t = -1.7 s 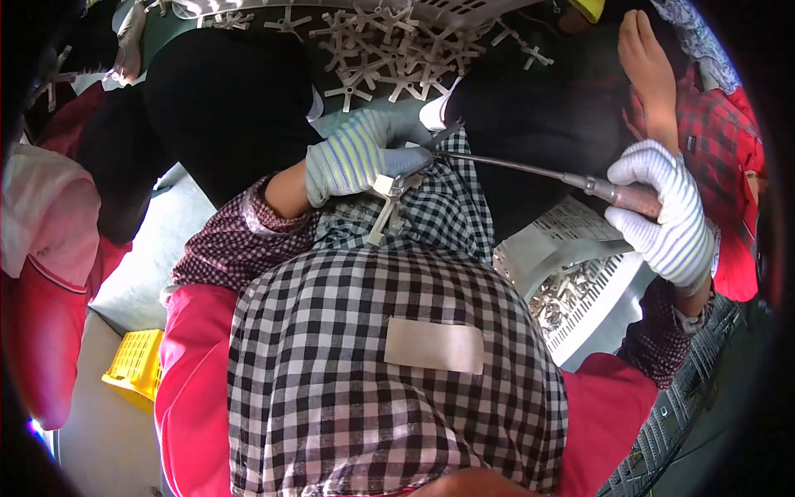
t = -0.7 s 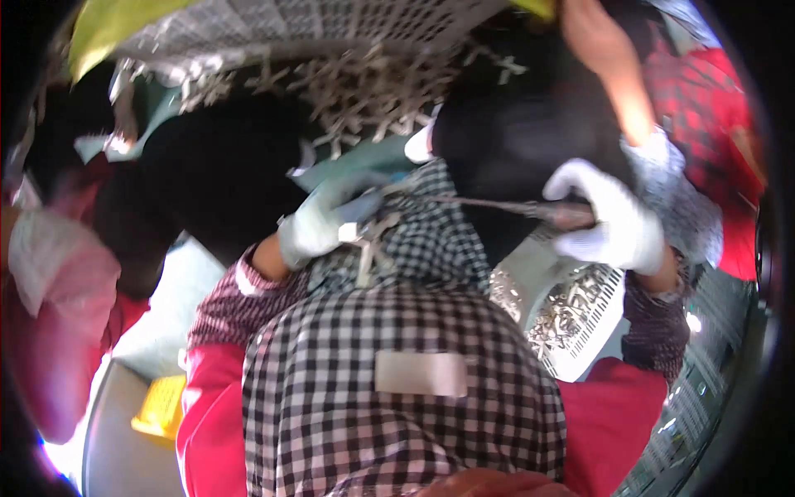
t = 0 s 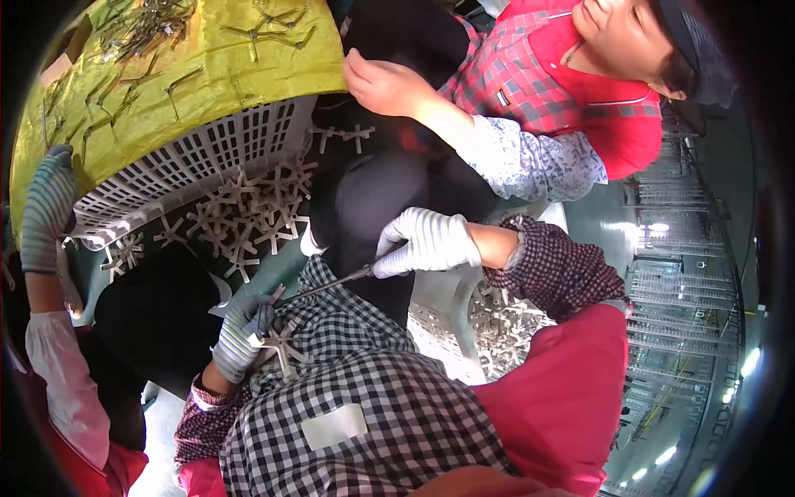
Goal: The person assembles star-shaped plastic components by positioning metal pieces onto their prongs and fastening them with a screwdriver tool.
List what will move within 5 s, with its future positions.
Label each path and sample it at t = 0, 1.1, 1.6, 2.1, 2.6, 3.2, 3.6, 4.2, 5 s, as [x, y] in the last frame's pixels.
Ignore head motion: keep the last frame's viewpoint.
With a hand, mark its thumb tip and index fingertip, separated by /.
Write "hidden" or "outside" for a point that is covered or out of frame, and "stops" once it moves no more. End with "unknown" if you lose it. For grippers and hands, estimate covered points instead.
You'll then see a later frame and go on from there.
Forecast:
long screwdriver with brown handle: [345, 278] [346, 272] [344, 250] [342, 269] [348, 277] [347, 280] [328, 280] [337, 213] [278, 116]
white star-shaped plastic component: [278, 342] [285, 340] [279, 327] [275, 346] [291, 348] [286, 347] [271, 343] [243, 315] [233, 244]
bent metal clip with screw: hidden [273, 304] [275, 306] [277, 308] [279, 310] [274, 312] hidden hidden [222, 305]
left hand: [268, 306]/[275, 301] [295, 341]/[287, 324] [277, 308]/[280, 281] [280, 341]/[281, 301] [293, 327]/[293, 298] [293, 347]/[288, 315] [263, 324]/[265, 298] [227, 293]/[211, 255] [220, 229]/[237, 216]
right hand: [386, 274]/[388, 263] [391, 266]/[376, 245] [391, 238]/[366, 228] [382, 256]/[361, 247] [404, 257]/[371, 253] [383, 265]/[378, 256] [373, 283]/[350, 261] [333, 234]/[331, 221] [252, 196]/[250, 175]

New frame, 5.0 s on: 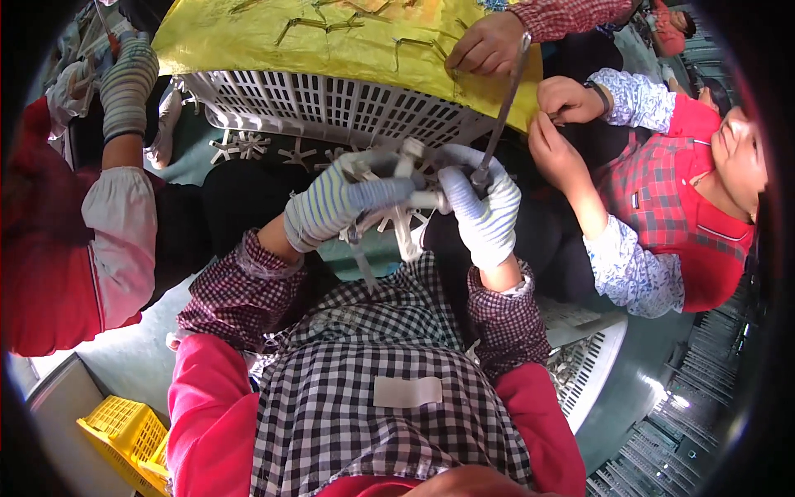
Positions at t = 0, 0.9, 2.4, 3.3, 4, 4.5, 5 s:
long screwdriver with brown handle: [501, 124] [489, 73] [487, 44] [488, 83] [473, 108] [465, 116] [412, 187]
white star-shaped plastic component: [400, 199] [354, 171] [371, 186] [376, 204] [382, 222] [380, 225] [385, 239]
bent metal clip with screw: [355, 242] [303, 210] [334, 233] [333, 239] [340, 254] [339, 256] [349, 262]
bent metal clip with screw: hidden hidden hidden [436, 166] [416, 185] [411, 189] [407, 214]
left hand: [405, 179]/[418, 178] [338, 137]/[364, 144] [357, 148]/[383, 166] [373, 168]/[388, 159] [389, 183]/[399, 186] [388, 209]/[402, 182] [383, 225]/[388, 214]
right hand: [442, 171]/[447, 153] [464, 109]/[464, 98] [469, 57]/[477, 72] [439, 140]/[426, 138] [418, 176]/[411, 166] [412, 178]/[408, 170] [413, 202]/[407, 191]

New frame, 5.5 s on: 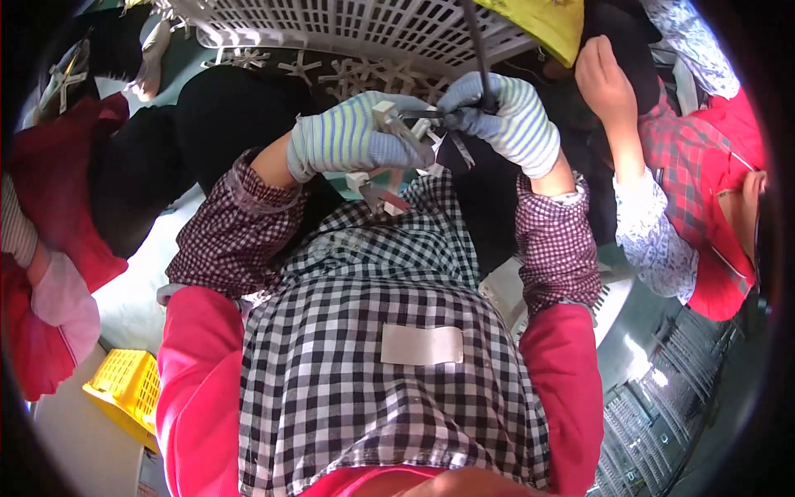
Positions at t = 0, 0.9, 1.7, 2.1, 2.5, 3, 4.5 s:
long screwdriver with brown handle: [479, 60] [473, 85] [465, 62] [465, 81] [481, 88] [558, 123] [498, 231]
white star-shaped plastic component: [400, 159] [380, 188] [380, 189] [390, 197] [389, 198] [376, 200] [380, 237]
bent metal clip with screw: [369, 195] [349, 235] [343, 238] [352, 242] [351, 242] [342, 253] hidden
bent metal clip with screw: [445, 121] [434, 156] [429, 142] [431, 150] [433, 150] [415, 143] [402, 202]
left hand: [412, 162]/[438, 127] [417, 148]/[426, 144] [416, 155]/[430, 146] [421, 160]/[436, 148] [423, 157]/[440, 154] [401, 147]/[422, 137] [398, 205]/[412, 204]
right hand: [450, 119]/[442, 105] [438, 156]/[430, 134] [430, 137]/[434, 68] [432, 150]/[442, 87] [447, 149]/[453, 91] [524, 150]/[529, 126] [561, 259]/[552, 228]

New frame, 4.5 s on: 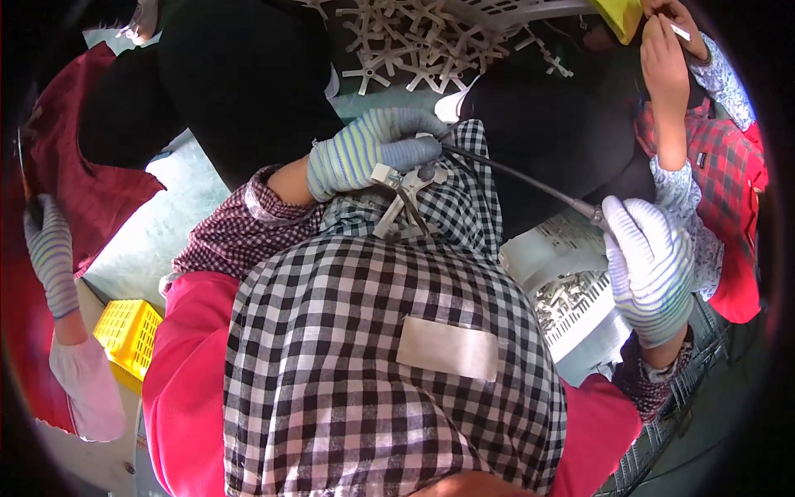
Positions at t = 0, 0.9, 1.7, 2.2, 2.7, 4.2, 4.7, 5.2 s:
long screwdriver with brown handle: [553, 193] [546, 194] [537, 202] [533, 186] [521, 192] [527, 165] [521, 166] [528, 183]
white star-shaped plastic component: [410, 183] [406, 196] [387, 196] [396, 191] [386, 192] [394, 181] [387, 201] [404, 206]
bent metal clip with screw: [441, 144] [432, 156] hidden hidden hidden hidden hidden [422, 159]
left hand: [437, 146]/[451, 148] [426, 171]/[444, 157] [410, 182]/[415, 141] [418, 152]/[424, 141] [417, 165]/[418, 150] [425, 167]/[423, 145] [415, 175]/[419, 148] [424, 190]/[438, 168]
right hand: [617, 237]/[615, 200] [623, 242]/[613, 201] [567, 236]/[568, 205] [580, 229]/[569, 192] [550, 228]/[543, 194] [570, 199]/[558, 175] [577, 201]/[566, 171] [603, 222]/[574, 171]

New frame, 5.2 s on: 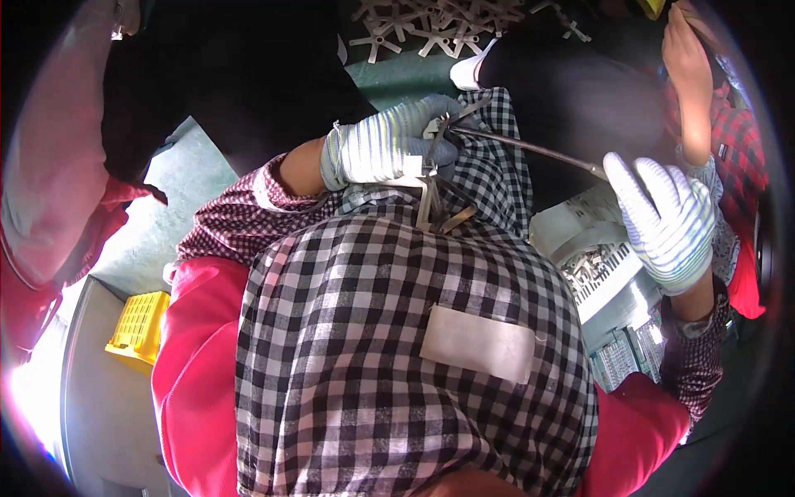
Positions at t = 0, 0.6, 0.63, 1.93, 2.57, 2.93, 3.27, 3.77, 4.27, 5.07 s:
white star-shaped plastic component: [429, 178] [430, 165] [434, 159] hidden outside hidden outside hidden hidden hidden
left hand: [451, 161]/[465, 135] [456, 147]/[472, 106] [459, 139]/[469, 94] [568, 23]/outside unknown
right hand: [640, 209]/[616, 153] [611, 199]/[597, 175] [607, 197]/[594, 173] unknown

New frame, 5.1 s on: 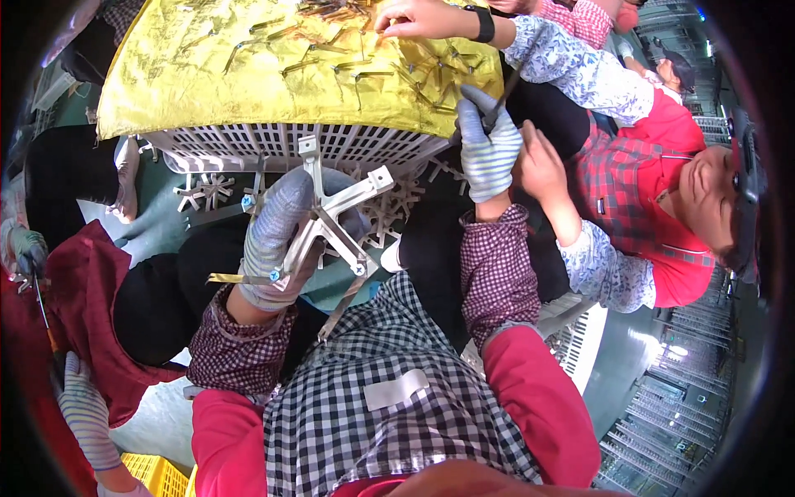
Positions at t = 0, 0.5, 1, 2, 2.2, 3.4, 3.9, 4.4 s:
long screwdriver with brown handle: [508, 89] [497, 84] [462, 73] [449, 122] [444, 122] [427, 145] [438, 149] [414, 154]
white star-shaped plastic component: [322, 214] [336, 224] [352, 226] [369, 245] [365, 245] [366, 259] [364, 263] [358, 267]
bent metal clip with screw: hidden hidden hidden [399, 199] [391, 197] [389, 206] [394, 211] [384, 208]
left hand: [287, 182]/[346, 183] [316, 180]/[361, 193] [337, 187]/[372, 194] [365, 224]/[372, 191] [365, 234]/[381, 198] [359, 276]/[378, 222] [383, 229]/[382, 211] [377, 229]/[381, 212]
right hand: [458, 106]/[461, 95] [474, 109]/[478, 111] [452, 97]/[470, 107] [400, 188]/[398, 184] [392, 185]/[389, 180] [390, 209]/[381, 196] [390, 223]/[382, 203] [381, 223]/[379, 179]

